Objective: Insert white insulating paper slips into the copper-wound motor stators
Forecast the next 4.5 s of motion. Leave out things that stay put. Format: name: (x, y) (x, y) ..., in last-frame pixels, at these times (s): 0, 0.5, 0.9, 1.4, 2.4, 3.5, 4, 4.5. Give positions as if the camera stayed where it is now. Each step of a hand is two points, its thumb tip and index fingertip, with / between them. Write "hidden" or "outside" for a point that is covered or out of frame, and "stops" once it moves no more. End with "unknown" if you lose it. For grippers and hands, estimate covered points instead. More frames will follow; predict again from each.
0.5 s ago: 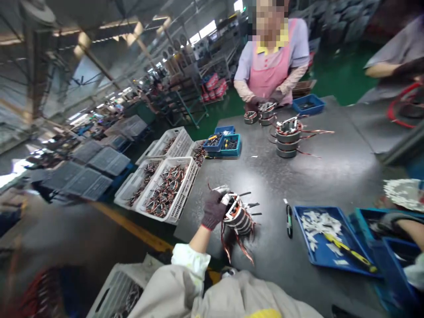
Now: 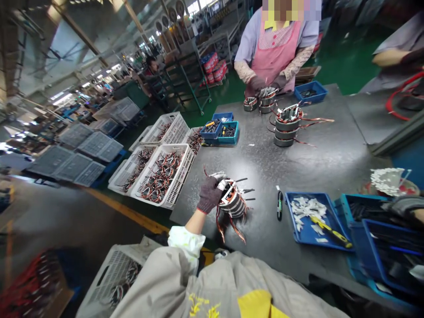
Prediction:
copper-wound motor stator: (241, 213) (249, 207) (250, 206) (247, 204) hidden hidden hidden hidden
left hand: (224, 182)/(226, 177) (226, 178)/(227, 174) (227, 177)/(227, 174) (224, 178)/(225, 174) (226, 182)/(226, 178) (220, 187)/(218, 179) (219, 176)/(223, 164) (219, 188)/(213, 177)

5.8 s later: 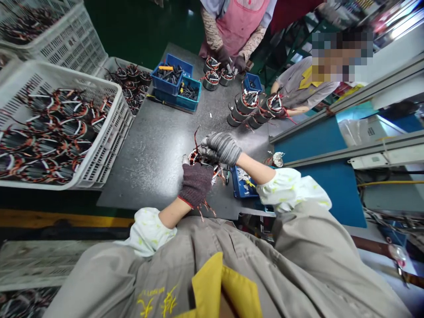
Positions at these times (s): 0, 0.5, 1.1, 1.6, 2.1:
copper-wound motor stator: (204, 162) (196, 156) (160, 171) (155, 171) (155, 171)
left hand: (210, 175)/(209, 174) (200, 163)/(197, 159) (178, 164)/(178, 160) (196, 167)/(200, 161) (198, 167)/(200, 162)
right hand: (194, 151)/(207, 151) (246, 115)/(235, 124) (205, 172)/(202, 175) (212, 167)/(208, 172) (219, 168)/(213, 167)

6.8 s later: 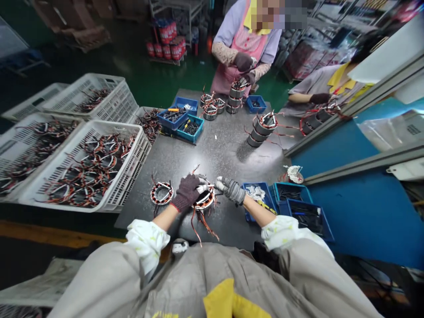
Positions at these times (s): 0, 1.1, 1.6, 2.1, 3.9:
copper-wound motor stator: (203, 195) (204, 191) (190, 180) (179, 170) (179, 170)
left hand: (204, 187)/(206, 184) (213, 208)/(208, 200) unknown

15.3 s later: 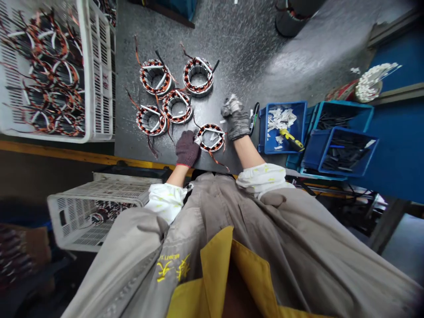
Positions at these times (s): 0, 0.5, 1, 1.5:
copper-wound motor stator: (211, 139) (210, 136) (208, 136) (197, 135)
left hand: (199, 136)/(196, 132) (206, 129)/(205, 127) (214, 149)/(212, 144) (203, 149)/(198, 143)

